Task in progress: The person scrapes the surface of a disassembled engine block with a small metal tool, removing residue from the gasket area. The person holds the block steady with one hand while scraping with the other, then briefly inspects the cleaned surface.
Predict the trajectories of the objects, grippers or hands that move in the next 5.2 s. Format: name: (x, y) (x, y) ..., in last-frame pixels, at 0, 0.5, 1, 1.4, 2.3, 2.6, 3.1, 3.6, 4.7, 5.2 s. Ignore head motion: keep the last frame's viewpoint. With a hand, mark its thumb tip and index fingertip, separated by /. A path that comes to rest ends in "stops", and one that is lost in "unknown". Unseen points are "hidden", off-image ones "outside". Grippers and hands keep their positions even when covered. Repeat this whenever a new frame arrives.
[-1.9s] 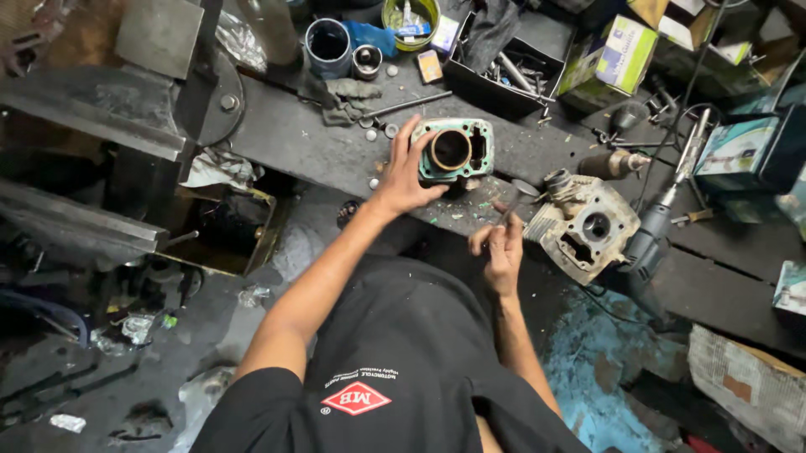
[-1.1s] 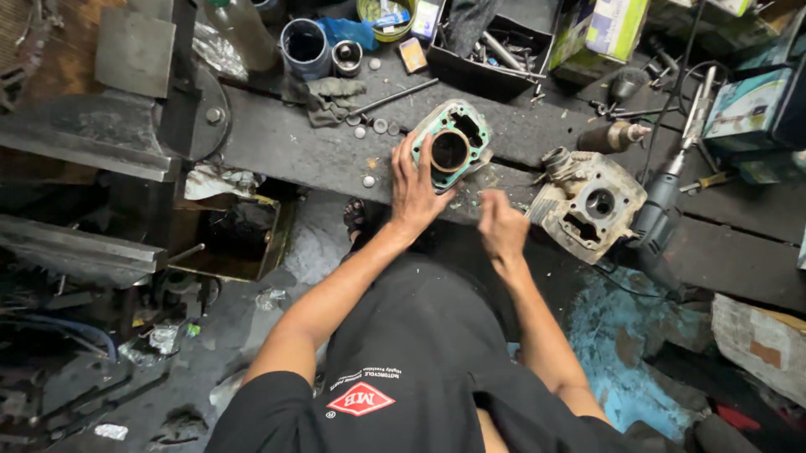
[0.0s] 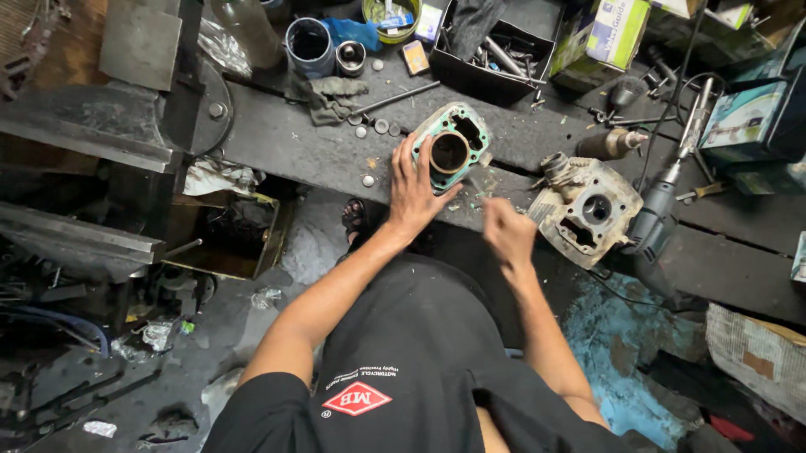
metal engine valve: (480, 186) (495, 185) (551, 202) (558, 226) (575, 243) (554, 227) (522, 205) (573, 226) (462, 210) (465, 205)
right hand: (501, 205)/(498, 204) (506, 205)/(503, 205) (533, 211)/(529, 206) (522, 220)/(519, 217) (532, 237)/(517, 237) (495, 228)/(492, 231) (511, 227)/(503, 232) (531, 242)/(516, 240) (473, 231)/(477, 238) (474, 231)/(473, 240)

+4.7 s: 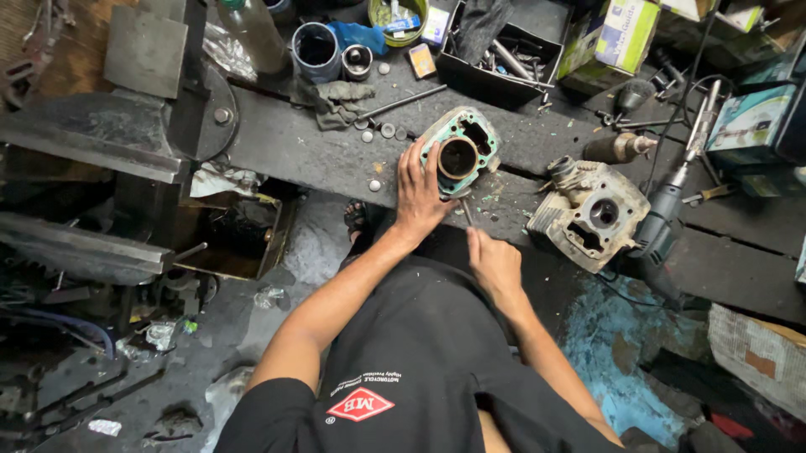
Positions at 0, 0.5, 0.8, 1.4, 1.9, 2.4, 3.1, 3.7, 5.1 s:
metal engine valve: (466, 210) (470, 205) (516, 221) (531, 198) (546, 187) (558, 212) (484, 188) (549, 192) (553, 212)
left hand: (469, 190)/(434, 143) (467, 190)/(432, 142) (459, 205)/(448, 143) (471, 193)/(451, 155) (471, 195)/(452, 159) (470, 188)/(448, 156) (472, 189)/(452, 164) stops
right hand: (477, 232)/(481, 239) (478, 232)/(477, 241) (502, 235)/(492, 225) (529, 222)/(530, 212) (537, 208)/(532, 203) (536, 213)/(531, 205) (492, 205)/(493, 210) (535, 222)/(525, 224) (526, 232)/(519, 238)

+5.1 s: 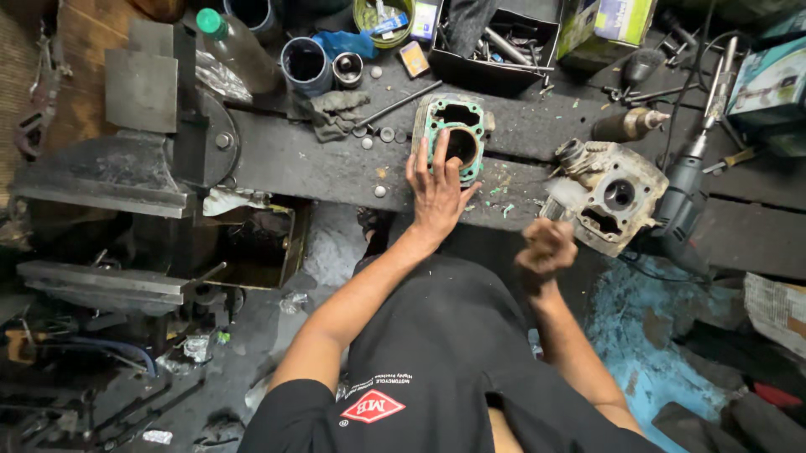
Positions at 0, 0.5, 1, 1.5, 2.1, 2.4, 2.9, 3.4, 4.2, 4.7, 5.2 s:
engine cylinder block with green gasket residue: (452, 137) (450, 138) (450, 136) (447, 137) (446, 138) (448, 136) (448, 131) (451, 157) (454, 164) stops
metal engine valve: (565, 199) (577, 222) (565, 232) (564, 252) (475, 196) (580, 270) (553, 195) (519, 198) (590, 221) (611, 267) (531, 233)
left hand: (479, 182)/(458, 160) (476, 185)/(457, 162) (476, 185)/(455, 162) (474, 183)/(452, 160) (474, 182)/(451, 160) (473, 184)/(453, 161) (469, 186)/(455, 154) (476, 202)/(461, 178) (485, 208)/(475, 190) stops
right hand: (538, 222)/(533, 228) (530, 219)/(526, 222) (524, 219)/(521, 226) (531, 227)/(522, 217) (497, 214)/(496, 213) (536, 242)/(520, 235) (551, 218)/(537, 205) (517, 207)/(510, 201) (567, 244)/(555, 227) (566, 246)/(552, 239) (539, 237)/(537, 232)

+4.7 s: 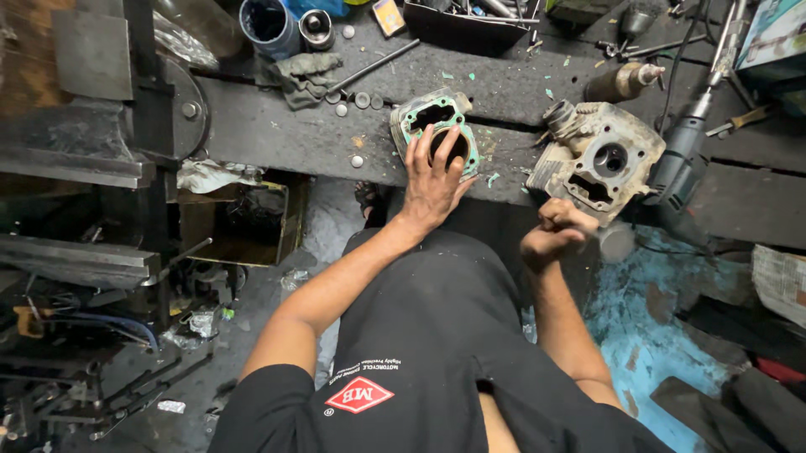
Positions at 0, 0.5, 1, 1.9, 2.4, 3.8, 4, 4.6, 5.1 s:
metal engine valve: (604, 237) (522, 203) (494, 170) (515, 175) (551, 205) (512, 222) (515, 147) (560, 194) (483, 160)
left hand: (472, 178)/(460, 156) (469, 179)/(458, 157) (468, 177)/(455, 156) (469, 176)/(456, 155) (471, 180)/(457, 159) (462, 170)/(451, 122) (459, 174)/(452, 123) (461, 170)/(452, 137) (458, 170)/(450, 138)
right hand: (557, 216)/(544, 208) (530, 207)/(528, 201) (514, 195)/(514, 194) (515, 213)/(515, 216) (522, 226)/(517, 229) (497, 211)/(491, 208) (517, 180)/(511, 179) (523, 185)/(522, 187) (508, 175)/(508, 174)

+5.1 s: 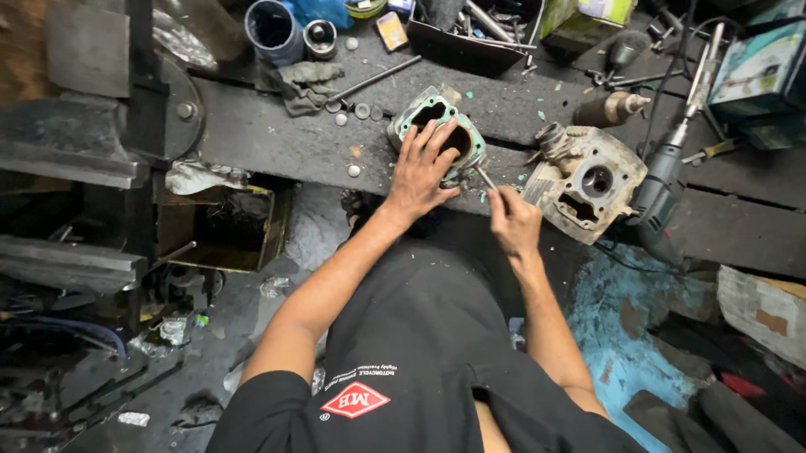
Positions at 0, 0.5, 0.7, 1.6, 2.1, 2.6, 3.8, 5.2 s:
engine cylinder block with green gasket residue: (437, 133) (413, 116) (414, 114) (428, 119) (437, 127) (427, 135) (414, 154) (392, 141)
metal engine valve: (484, 175) (522, 174) (502, 180) (475, 189) (476, 208) (479, 209) (463, 102) (463, 102)
small flat scraper blade: (710, 152) (710, 152) (710, 152) (710, 152) (710, 152) (710, 152) (690, 191) (472, 177)
left hand: (457, 184)/(453, 153) (396, 170)/(413, 143) (408, 169)/(407, 146) (445, 176)/(452, 145) (448, 166)/(457, 156) (443, 175)/(455, 168) (363, 180)/(319, 145) (415, 193)/(376, 125)
right hand: (505, 191)/(505, 191) (517, 193)/(518, 187) (503, 195)/(502, 186) (485, 203)/(484, 194) (485, 227)/(487, 216) (483, 237)/(484, 226) (697, 194)/(704, 174) (491, 194)/(491, 180)

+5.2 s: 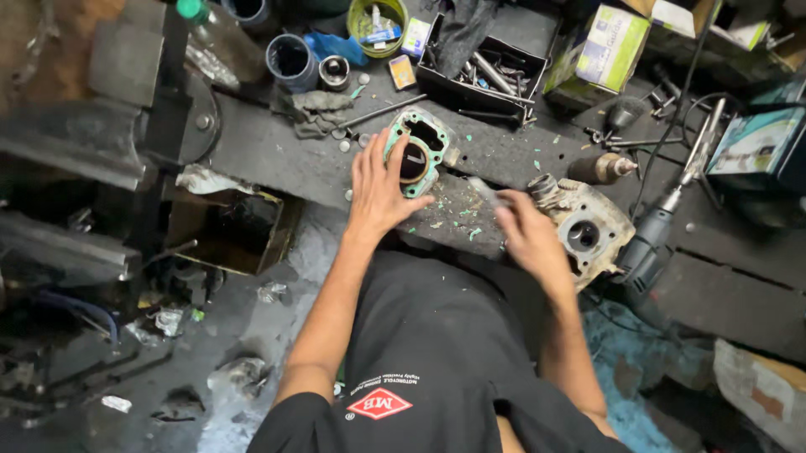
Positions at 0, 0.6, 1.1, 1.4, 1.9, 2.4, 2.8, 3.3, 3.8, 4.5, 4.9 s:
engine cylinder block with green gasket residue: (416, 150) (405, 142) (406, 141) (412, 138) (415, 139) (413, 143) (413, 147) (441, 122) (415, 133) stops
small flat scraper blade: (486, 193) (445, 199) (436, 156) (453, 164) (477, 146) (496, 109) (482, 177) (457, 181) (431, 185) (440, 187) (443, 185)
left hand: (430, 201)/(402, 133) (441, 203)/(415, 139) (447, 167)/(415, 146) (455, 184)/(415, 128) (449, 191)/(415, 127) (442, 185)/(416, 131) (427, 192)/(414, 138) (406, 163)/(448, 114) (425, 203)/(419, 139) (445, 196)/(414, 148) (447, 192)/(413, 143)
right hand: (502, 211)/(504, 198) (446, 207)/(456, 204) (453, 178)/(462, 176) (460, 184)/(468, 180) (482, 159)/(489, 156) (494, 134)/(499, 132) (486, 174)/(486, 169) (504, 158)/(506, 152) (442, 205)/(448, 201) (445, 204)/(451, 200) (448, 202)/(453, 198)

